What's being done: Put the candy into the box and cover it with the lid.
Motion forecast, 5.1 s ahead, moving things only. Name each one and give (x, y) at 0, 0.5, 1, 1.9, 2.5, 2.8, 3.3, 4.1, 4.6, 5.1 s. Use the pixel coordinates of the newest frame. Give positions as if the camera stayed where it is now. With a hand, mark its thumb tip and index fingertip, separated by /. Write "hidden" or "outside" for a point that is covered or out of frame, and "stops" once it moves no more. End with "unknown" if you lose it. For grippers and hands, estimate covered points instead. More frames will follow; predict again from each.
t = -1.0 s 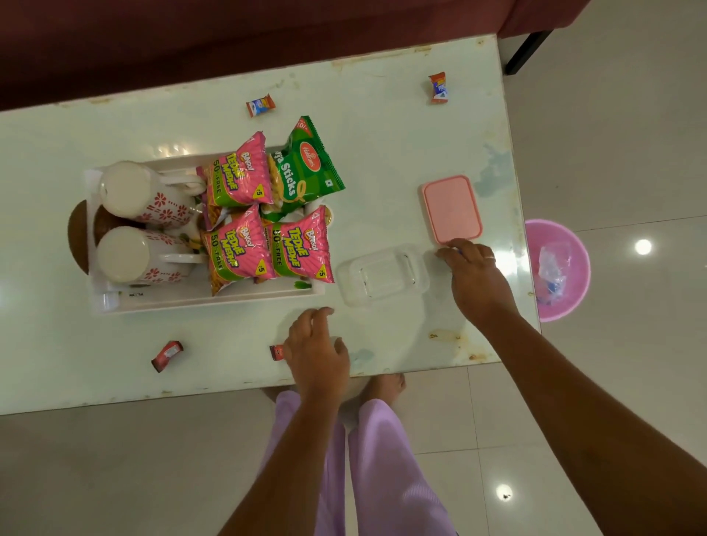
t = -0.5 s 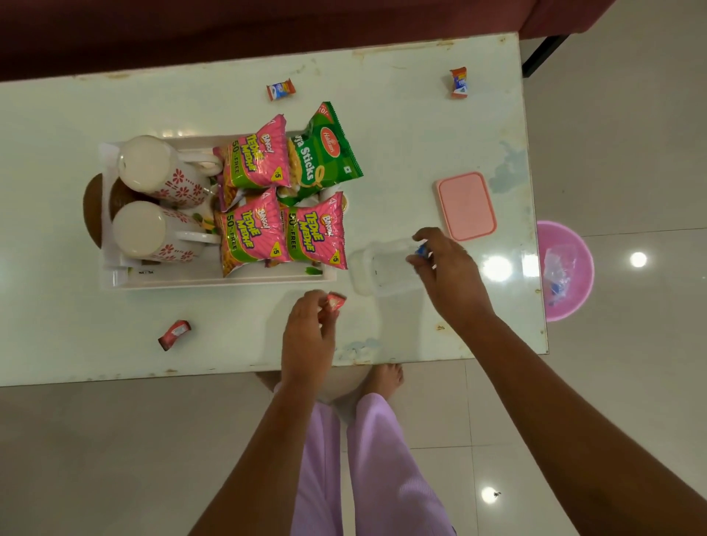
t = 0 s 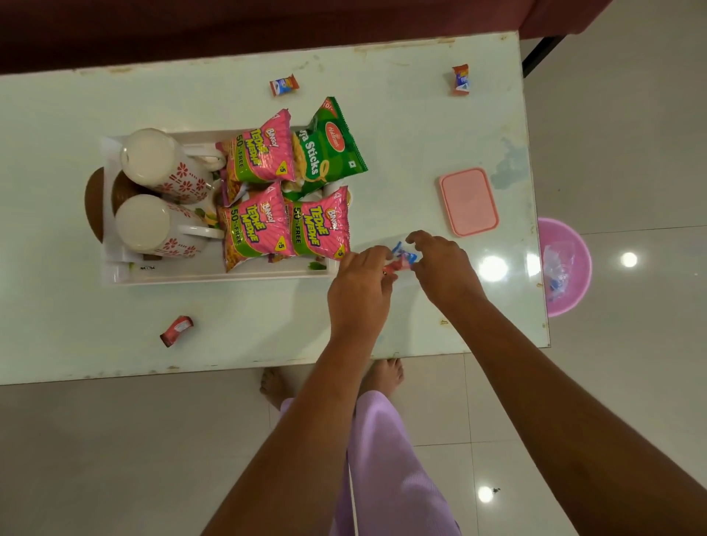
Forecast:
pink plastic lid: (468, 201) (468, 201) (468, 201) (468, 201) (468, 201) (468, 201) (468, 201) (468, 201) (460, 203) (430, 224)
red wrapped candy: (177, 329) (168, 330) (147, 308) hidden hidden hidden hidden (396, 252) (396, 252) hidden
orange and blue wrapped candy: (284, 85) (284, 85) (284, 85) (284, 85) (285, 87) (300, 68) (394, 261) (384, 260) (384, 260) hidden
left hand: (394, 278)/(387, 259) (171, 332)/(156, 318) (162, 313)/(156, 309) (323, 93)/(326, 85) (285, 97)/(283, 76) (301, 77)/(295, 69) (387, 258)/(385, 243) (377, 274)/(370, 239) (377, 268)/(379, 231) (384, 240)/(390, 222)
right hand: (414, 263)/(410, 239) (233, 301)/(227, 294) (144, 296)/(151, 288) (450, 79)/(468, 71) (423, 113)/(433, 101) (414, 138)/(434, 128) (401, 240)/(416, 244) (432, 232)/(428, 223) (444, 237)/(491, 201) (448, 246)/(440, 234)

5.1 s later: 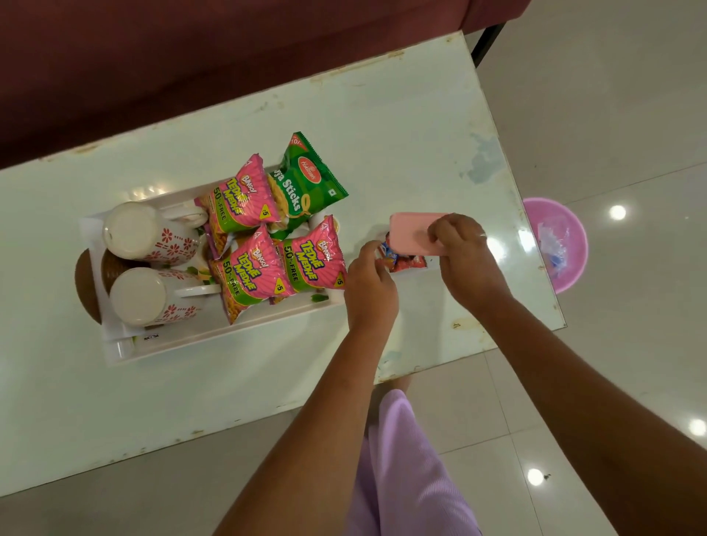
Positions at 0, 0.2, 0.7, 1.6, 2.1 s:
pink plastic lid: (421, 233) (414, 244) (412, 250) (404, 252) (398, 225)
clear plastic box: (404, 254) (404, 254) (404, 254) (404, 261) (395, 237)
left hand: (379, 260)/(381, 240) (390, 252)/(375, 236) (390, 276)/(376, 239) (388, 264)/(376, 240) (396, 266)/(374, 252)
right hand: (443, 251)/(433, 241) (424, 271)/(425, 255) (414, 252)/(430, 217) (432, 230)/(427, 222) (430, 229)/(427, 234)

